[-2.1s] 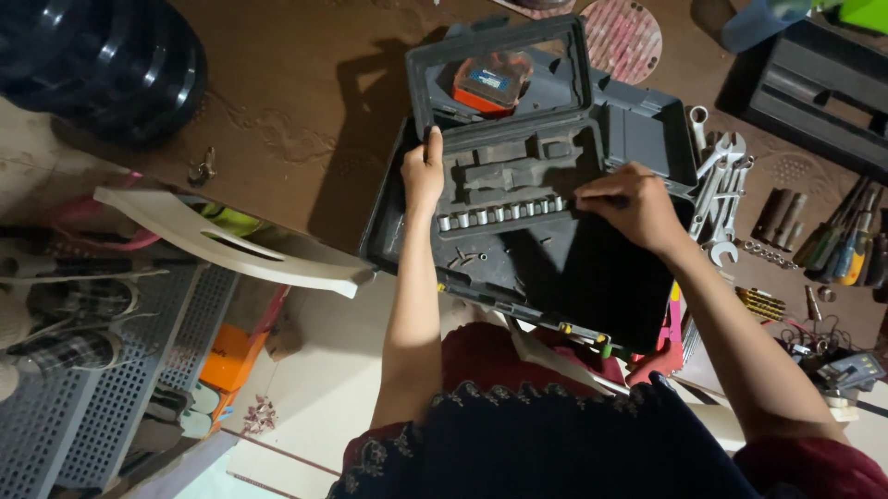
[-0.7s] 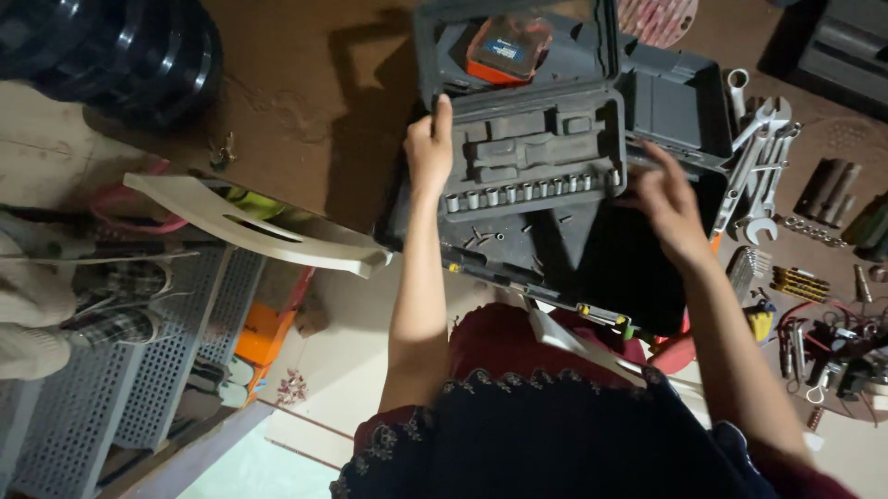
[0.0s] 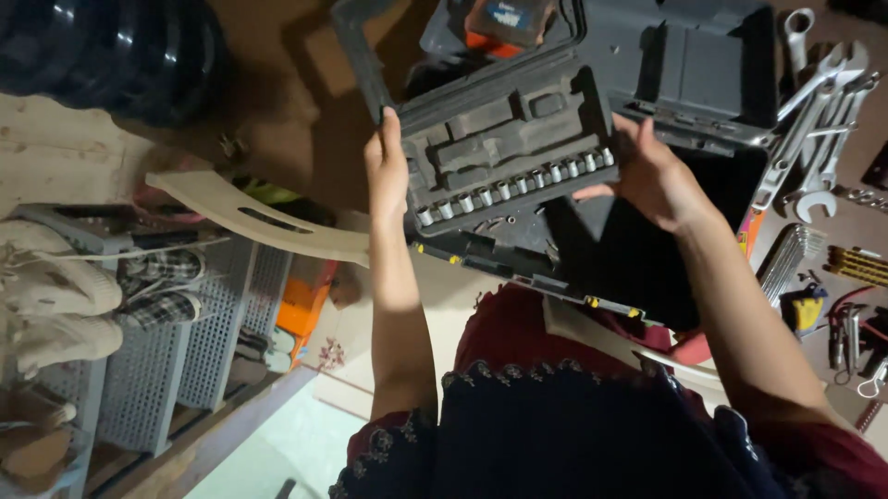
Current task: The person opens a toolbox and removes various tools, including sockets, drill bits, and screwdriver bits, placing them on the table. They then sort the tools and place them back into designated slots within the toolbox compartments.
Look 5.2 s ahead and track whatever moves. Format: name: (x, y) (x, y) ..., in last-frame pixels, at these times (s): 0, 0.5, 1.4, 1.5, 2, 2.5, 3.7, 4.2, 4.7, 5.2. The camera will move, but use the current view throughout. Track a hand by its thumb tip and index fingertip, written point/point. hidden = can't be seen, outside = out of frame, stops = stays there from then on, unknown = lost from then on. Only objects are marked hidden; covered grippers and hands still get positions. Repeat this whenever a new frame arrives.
gray socket set case: (493, 104) (469, 113) (777, 122) (828, 143) outside (822, 152) (884, 185) outside outside outside
small metal socket: (606, 157) (589, 160) (851, 240) outside outside outside outside outside hidden hidden
black tool with wire loop: hidden hidden hidden hidden hidden hidden (823, 319) outside outside outside
left hand: (387, 121)/(404, 124) (369, 126)/(364, 110) (679, 123)/(674, 116) (736, 126)/(711, 129) (795, 183)/(784, 188) (750, 167)/(718, 172) (822, 167)/(761, 170) (856, 166)/(786, 161) (853, 179)/(799, 171) (883, 175)/(810, 167)
right hand: (652, 117)/(594, 110) (599, 134)/(580, 116) (853, 229)/(842, 206) outside/(882, 233) outside outside (810, 317)/(832, 315) outside outside outside

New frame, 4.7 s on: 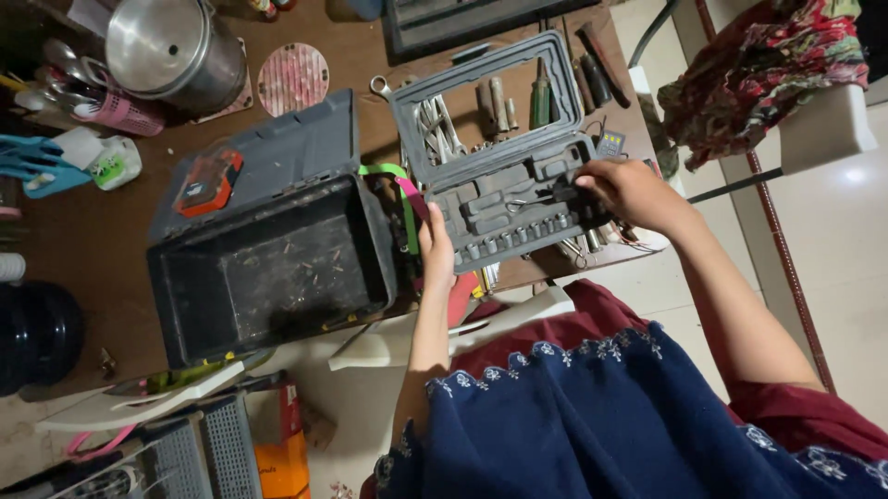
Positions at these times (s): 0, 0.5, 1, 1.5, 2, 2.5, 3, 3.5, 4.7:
gray socket set case: (502, 166) (499, 171) (508, 162) (506, 167) (489, 170) (445, 187) (446, 194) (483, 180) (536, 177)
small metal socket: hidden hidden hidden hidden (579, 196) (533, 192) (537, 203) (577, 196) (628, 220)
black tool with wire loop: (552, 194) (540, 194) (549, 196) (544, 191) (521, 190) (482, 195) (485, 205) (519, 197) (590, 199)
black tool with wire loop: hidden hidden hidden hidden hidden hidden (629, 237) (631, 219) (526, 234)
left hand: (435, 198)/(439, 198) (428, 193)/(431, 197) (437, 196)/(438, 193) (433, 194)/(432, 193) (416, 218)/(433, 211) (392, 230)/(409, 233) (397, 231)/(409, 235) (417, 227)/(430, 224) (466, 211)/(468, 213)
right hand: (584, 181)/(583, 178) (569, 201)/(568, 176) (588, 203)/(567, 180) (568, 188)/(561, 181) (679, 170)/(690, 161) (658, 243)/(668, 230) (627, 240)/(630, 231) (638, 227)/(646, 216) (530, 224)/(522, 222)

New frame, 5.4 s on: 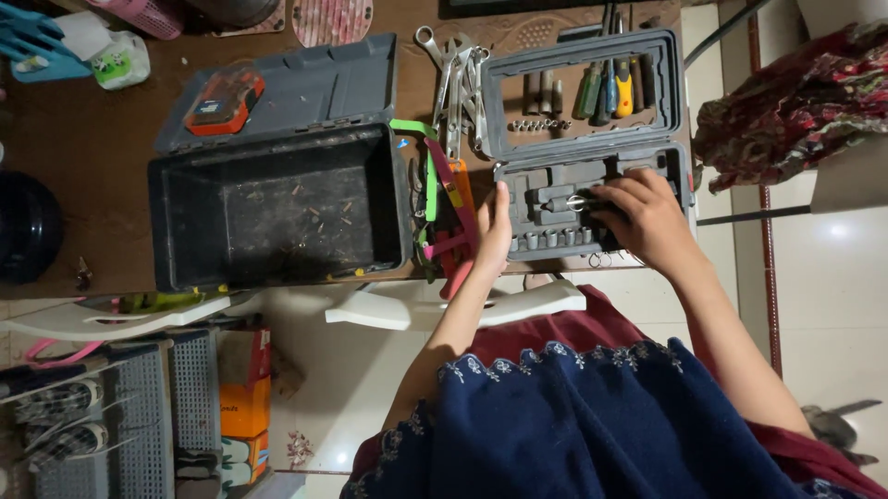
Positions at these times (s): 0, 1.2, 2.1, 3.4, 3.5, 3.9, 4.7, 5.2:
gray socket set case: (588, 159) (595, 162) (603, 166) (493, 163) (477, 160) (432, 152) (427, 150) (436, 153)
small metal socket: hidden hidden (687, 239) (581, 190) (564, 184) (526, 151) (522, 155) (535, 162)
black tool with wire loop: (610, 200) hidden hidden (530, 181) (514, 180) (471, 161) (469, 163) (480, 169)
black tool with wire loop: (599, 207) (604, 200) (585, 210) (514, 188) (500, 188) (457, 174) (455, 175) (464, 180)
yellow screwdriver bit strip: hidden hidden hidden hidden hidden (537, 194) (535, 187) (577, 149)
left hand: (506, 177)/(504, 181) (520, 184)/(516, 189) (522, 172)/(517, 182) (430, 201)/(444, 198) (417, 206)/(431, 203) (380, 201)/(382, 205) (377, 199)/(379, 199) (384, 208)/(393, 206)
right hand: (599, 210)/(594, 191) (610, 205)/(598, 201) (579, 205)/(577, 203) (700, 246)/(725, 214) (685, 233)/(697, 205) (566, 213)/(562, 202) (547, 186)/(539, 185) (596, 165)/(599, 157)

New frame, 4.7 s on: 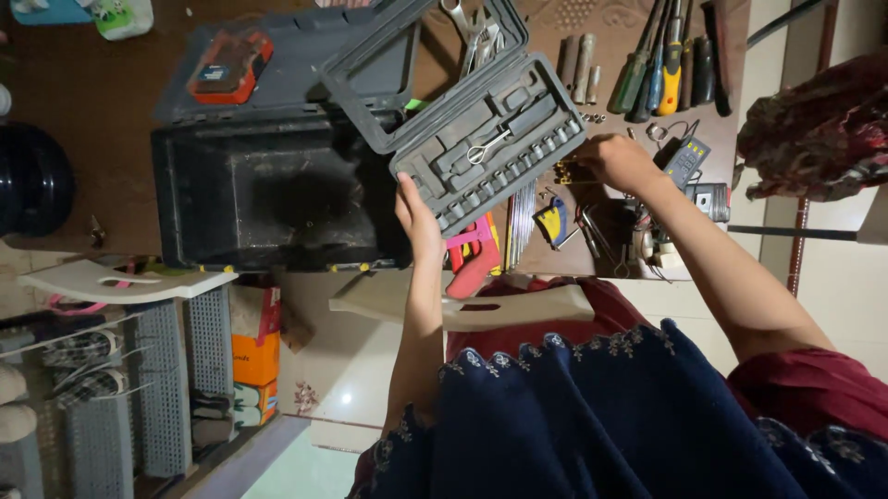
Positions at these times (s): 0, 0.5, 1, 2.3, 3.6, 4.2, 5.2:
gray socket set case: (465, 111) (474, 115) (550, 122) (553, 121) (414, 164) (404, 163) (462, 153)
small metal socket: (572, 128) (585, 137) hidden hidden hidden (503, 197) (551, 205)
black tool with wire loop: (511, 130) (521, 138) (566, 175) (563, 171) (432, 203) (449, 187) (503, 187)
black tool with wire loop: (493, 143) (502, 149) (551, 180) hidden hidden (432, 198) (482, 194)
yellow screwdriver bit strip: (573, 162) (631, 126) (532, 146) (549, 143) (412, 184) (415, 180) (472, 169)
left hand: (404, 162)/(406, 161) (411, 173)/(419, 170) (464, 165)/(462, 163) (473, 160)/(475, 156) (353, 219)/(370, 211) (346, 221)/(363, 208) (391, 198)/(397, 186)
right hand: (587, 163)/(578, 160) (650, 146)/(655, 137) (558, 139)/(556, 139) (577, 149)/(559, 139) (426, 180)/(419, 178) (556, 81)/(550, 72) (582, 190)/(583, 170)

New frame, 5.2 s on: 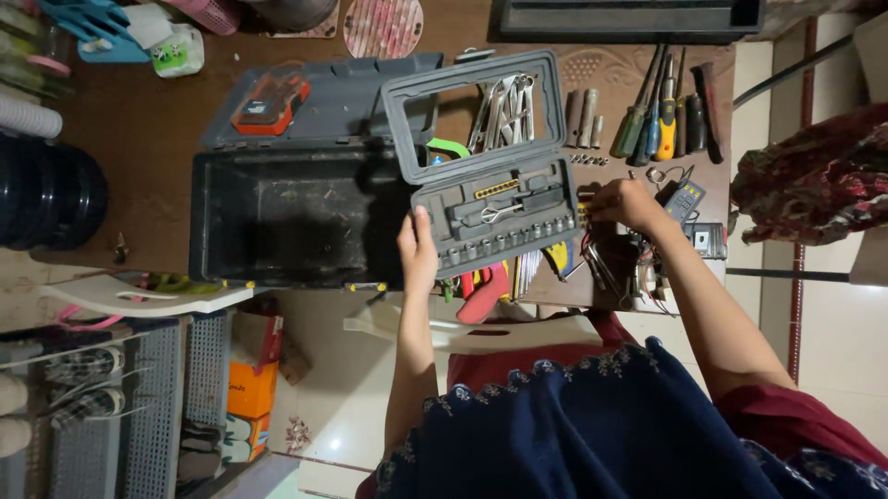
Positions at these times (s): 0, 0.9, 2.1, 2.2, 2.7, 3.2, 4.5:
gray socket set case: (488, 173) (488, 171) (439, 179) (439, 179) (431, 182) (437, 182) (456, 162)
small metal socket: (569, 222) (570, 222) hidden hidden hidden (507, 223) (547, 196)
black tool with wire loop: (524, 205) (524, 206) (467, 210) (467, 213) (467, 209) (471, 205) (496, 188)
black tool with wire loop: (505, 211) (505, 211) (456, 216) (456, 218) (451, 216) (456, 211) (479, 195)
yellow screwdriver bit strip: (497, 189) (495, 189) (442, 199) (441, 200) (434, 201) (443, 193) (468, 176)
yellow screwdriver bit strip: (590, 204) (589, 196) (433, 194) (435, 194) (432, 193) (447, 186) (465, 168)
yellow screwdriver bit strip: (542, 231) (542, 231) (542, 231) (542, 231) (542, 231) (542, 231) (618, 168)
left hand: (423, 210)/(427, 202) (421, 212)/(427, 205) (378, 224)/(388, 218) (377, 224)/(386, 219) (364, 219)/(378, 220) (371, 212)/(380, 213) (397, 205)/(401, 204)
right hand: (592, 219)/(592, 201) (586, 199)/(583, 184) (450, 189)/(442, 188) (456, 187)/(446, 188) (449, 185)/(443, 185) (462, 177)/(454, 167) (628, 161)/(624, 155)

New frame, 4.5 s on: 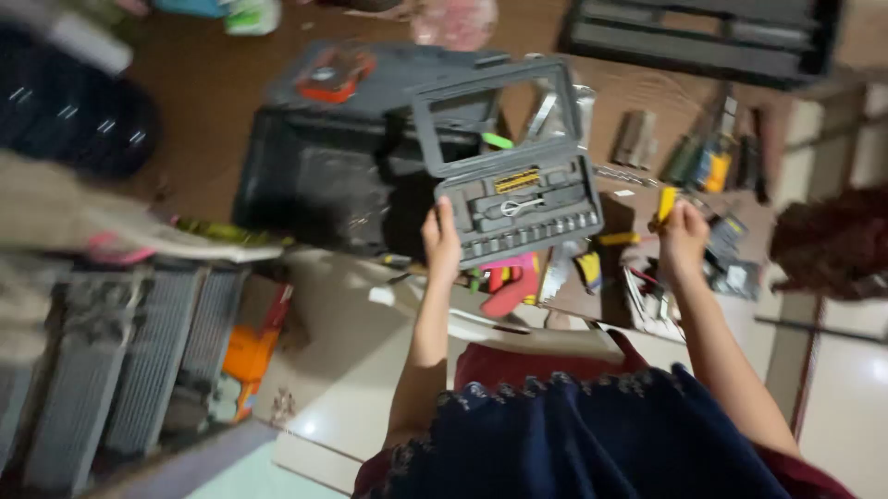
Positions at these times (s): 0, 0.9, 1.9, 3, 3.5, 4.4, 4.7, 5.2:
gray socket set case: (511, 169) (457, 161) (507, 167) (490, 171) (483, 169) (502, 159) (521, 164) (534, 181)
small metal socket: (592, 218) (535, 193) hidden (583, 200) (571, 203) (592, 215) (599, 219) (623, 245)
black tool with wire loop: (544, 201) (493, 185) (541, 193) (543, 189) (524, 194) (539, 192) (554, 197) (562, 217)
black tool with wire loop: (526, 205) (484, 190) (525, 198) hidden (511, 200) (521, 201) (535, 203) (540, 220)
yellow screwdriver bit strip: (519, 184) (474, 172) (516, 180) (501, 183) (497, 184) (510, 181) (526, 183) (532, 199)
yellow screwdriver bit strip: (518, 177) (471, 167) (514, 174) (497, 177) (493, 178) (508, 173) (524, 175) (532, 191)
yellow screwdriver bit strip: (666, 205) (435, 209) (461, 203) (450, 219) (445, 212) (451, 207) (465, 205) (468, 217)
yellow screwdriver bit strip: (619, 238) (619, 238) (620, 237) (452, 219) (439, 211) (454, 203) (471, 202) (476, 217)
left hand: (447, 198)/(448, 199) (408, 193)/(421, 201) (471, 194)/(459, 195) (452, 213)/(445, 214) (444, 214)/(443, 212) (471, 208)/(451, 202) (477, 212)/(471, 205) (462, 217)/(467, 218)
right hand: (673, 203)/(669, 197) (430, 206)/(433, 199) (631, 244)/(628, 225) (465, 216)/(466, 211) (442, 215)/(446, 209) (572, 173)/(596, 144) (607, 180)/(607, 162) (646, 94)/(592, 96)

